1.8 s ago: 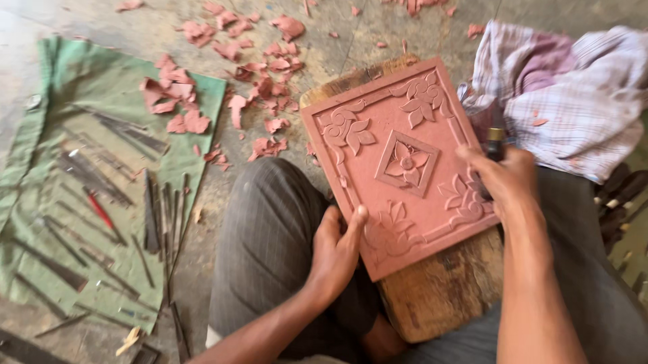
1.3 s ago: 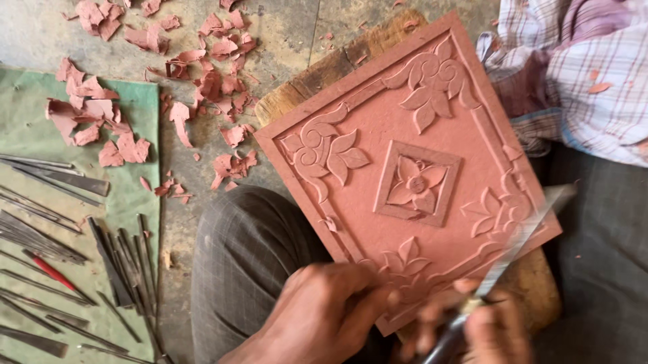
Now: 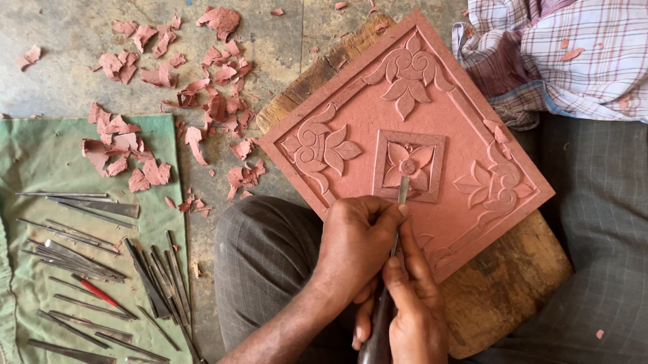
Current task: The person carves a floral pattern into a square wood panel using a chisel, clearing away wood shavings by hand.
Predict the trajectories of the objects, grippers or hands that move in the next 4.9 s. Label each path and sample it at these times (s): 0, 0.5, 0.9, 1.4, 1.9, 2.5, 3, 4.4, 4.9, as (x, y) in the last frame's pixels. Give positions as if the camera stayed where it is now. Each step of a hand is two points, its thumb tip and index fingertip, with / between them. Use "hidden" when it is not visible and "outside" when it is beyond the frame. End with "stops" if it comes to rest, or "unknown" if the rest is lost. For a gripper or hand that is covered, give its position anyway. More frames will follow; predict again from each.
chisel with dark handle and brass collar: (389, 275) (387, 272) (385, 267) (383, 268) (382, 271) (381, 271) (377, 271) (467, 258) (465, 255)
left hand: (402, 207)/(400, 223) (397, 208)/(396, 221) (398, 201)/(396, 213) (396, 201)/(395, 214) (394, 205)/(393, 217) (394, 204)/(393, 216) (390, 204)/(389, 213) (430, 212)/(314, 159) (424, 205)/(314, 158)
right hand: (395, 259)/(397, 217) (394, 260)/(395, 219) (390, 251)/(395, 211) (390, 252)/(390, 216) (387, 257)/(391, 217) (390, 255)/(393, 215) (386, 256)/(385, 213) (475, 280)/(465, 247) (470, 272)/(459, 240)

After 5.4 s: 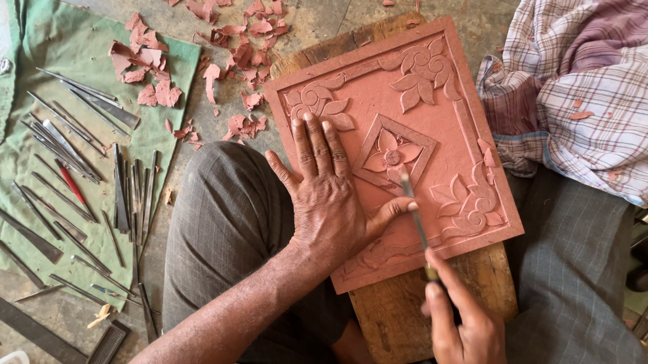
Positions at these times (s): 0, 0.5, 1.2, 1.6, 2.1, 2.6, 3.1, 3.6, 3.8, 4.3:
chisel with dark handle and brass collar: (431, 271) (436, 283) (432, 279) (428, 273) (435, 269) (471, 267) (446, 279) (441, 275) (426, 277) (456, 250)
left hand: (409, 208)/(321, 128) (414, 223)/(321, 125) (412, 215)/(322, 125) (411, 208)/(321, 123) (410, 203)/(320, 122) (402, 188)/(316, 122) (411, 217)/(320, 126) (411, 212)/(320, 124) stops
right hand: (431, 288)/(430, 251) (436, 306)/(437, 271) (433, 301)/(434, 267) (427, 292)/(427, 257) (431, 281)/(434, 248) (468, 288)/(475, 250) (450, 303)/(444, 266) (442, 301)/(441, 263) (421, 296)/(423, 258) (448, 274)/(455, 235)

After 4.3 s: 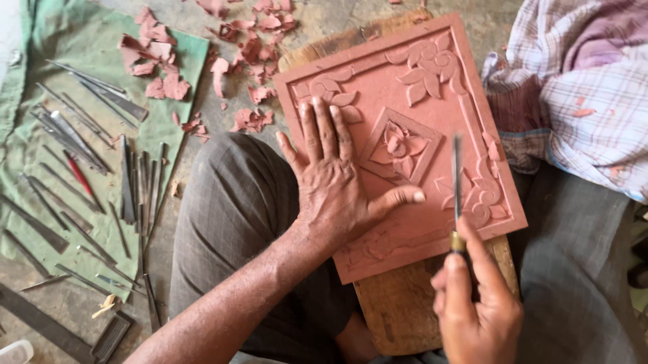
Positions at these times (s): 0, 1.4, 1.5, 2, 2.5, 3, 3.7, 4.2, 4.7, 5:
chisel with dark handle and brass collar: (458, 241) (433, 275) (424, 275) (447, 255) (460, 278) (466, 276) (464, 277) (412, 279) (440, 267) (458, 279)
left hand: (415, 199)/(327, 109) (413, 198)/(333, 114) (412, 196)/(333, 114) (413, 201)/(333, 116) (419, 212)/(334, 117) (419, 211)/(333, 118) (417, 209)/(334, 118) (413, 202)/(338, 118) (413, 208)/(332, 120) (418, 211)/(332, 118)
right hand: (450, 264)/(458, 226) (431, 297)/(432, 257) (421, 295)/(425, 257) (438, 276)/(450, 238) (466, 303)/(459, 266) (476, 303)/(465, 266) (471, 308)/(463, 269) (405, 298)/(413, 261) (433, 288)/(445, 249) (463, 304)/(457, 266)

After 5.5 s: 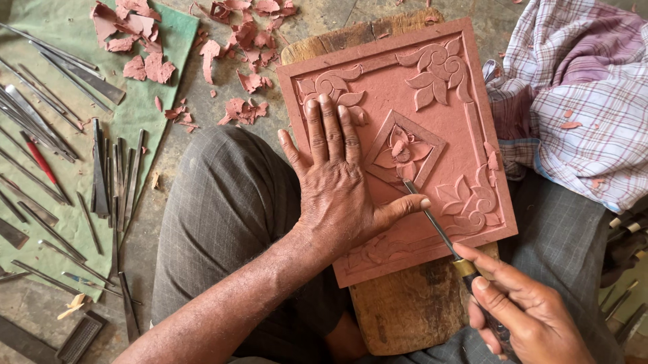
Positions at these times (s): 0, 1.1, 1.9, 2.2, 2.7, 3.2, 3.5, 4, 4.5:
chisel with dark handle and brass collar: (464, 267) (415, 252) (456, 269) (437, 272) (413, 264) (437, 274) (434, 271) (425, 266) (405, 259)
left hand: (419, 208)/(339, 113) (415, 204)/(336, 113) (420, 213)/(330, 106) (417, 210)/(332, 104) (414, 197)/(333, 100) (417, 210)/(332, 105) (419, 209)/(331, 104) (415, 202)/(332, 103) (410, 191)/(331, 102)
right hand: (479, 290)/(464, 256) (406, 271)/(423, 238) (468, 290)/(457, 256) (438, 291)/(434, 255) (405, 277)/(410, 243) (428, 291)/(435, 254) (436, 291)/(433, 255) (425, 287)/(425, 253) (395, 273)/(407, 238)

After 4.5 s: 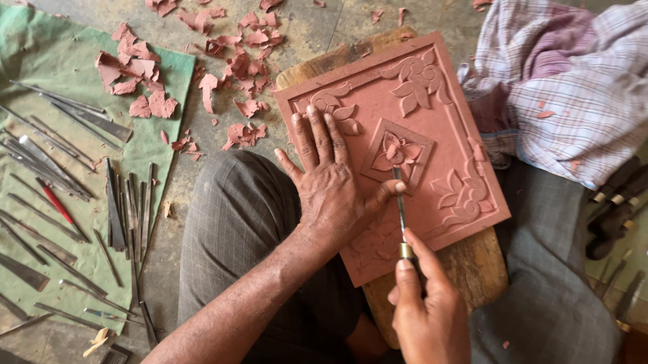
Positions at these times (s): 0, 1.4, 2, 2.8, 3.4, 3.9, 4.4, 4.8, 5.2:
chisel with dark handle and brass collar: (406, 250) (443, 258) (455, 246) (476, 184) (452, 239) (447, 243) (457, 224) (458, 216) (474, 242)
left hand: (402, 187)/(321, 117) (419, 202)/(326, 125) (419, 192)/(324, 125) (416, 188)/(324, 124) (418, 195)/(325, 122) (417, 194)/(324, 122) (417, 184)/(324, 120) (416, 182)/(322, 116) (383, 157)/(319, 109)
right hand: (399, 263)/(406, 231) (440, 272)/(437, 240) (457, 259)/(450, 230) (476, 203)/(470, 179) (454, 255)/(447, 228) (447, 258)/(444, 229) (459, 237)/(449, 210) (467, 234)/(455, 206) (479, 260)/(474, 231)

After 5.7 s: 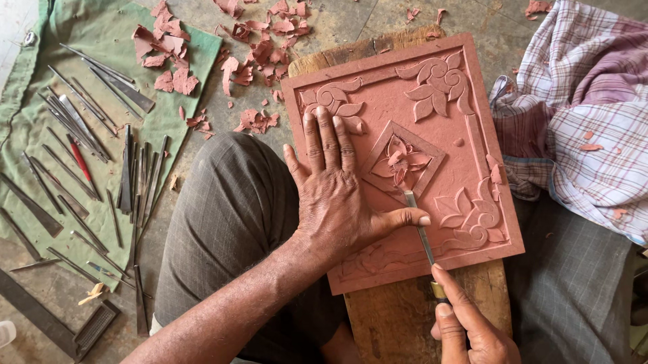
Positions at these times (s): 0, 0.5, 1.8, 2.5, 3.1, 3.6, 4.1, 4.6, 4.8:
chisel with dark handle and brass collar: (438, 288) (440, 291) (441, 288) (447, 283) (446, 287) (454, 282) (470, 275) (446, 291) (443, 289)
right hand: (439, 302)/(438, 268) (443, 311)/(442, 278) (436, 303)/(439, 265) (448, 301)/(445, 266) (449, 303)/(449, 264) (455, 298)/(451, 260) (463, 292)/(464, 248) (450, 313)/(446, 274) (444, 310)/(441, 273)

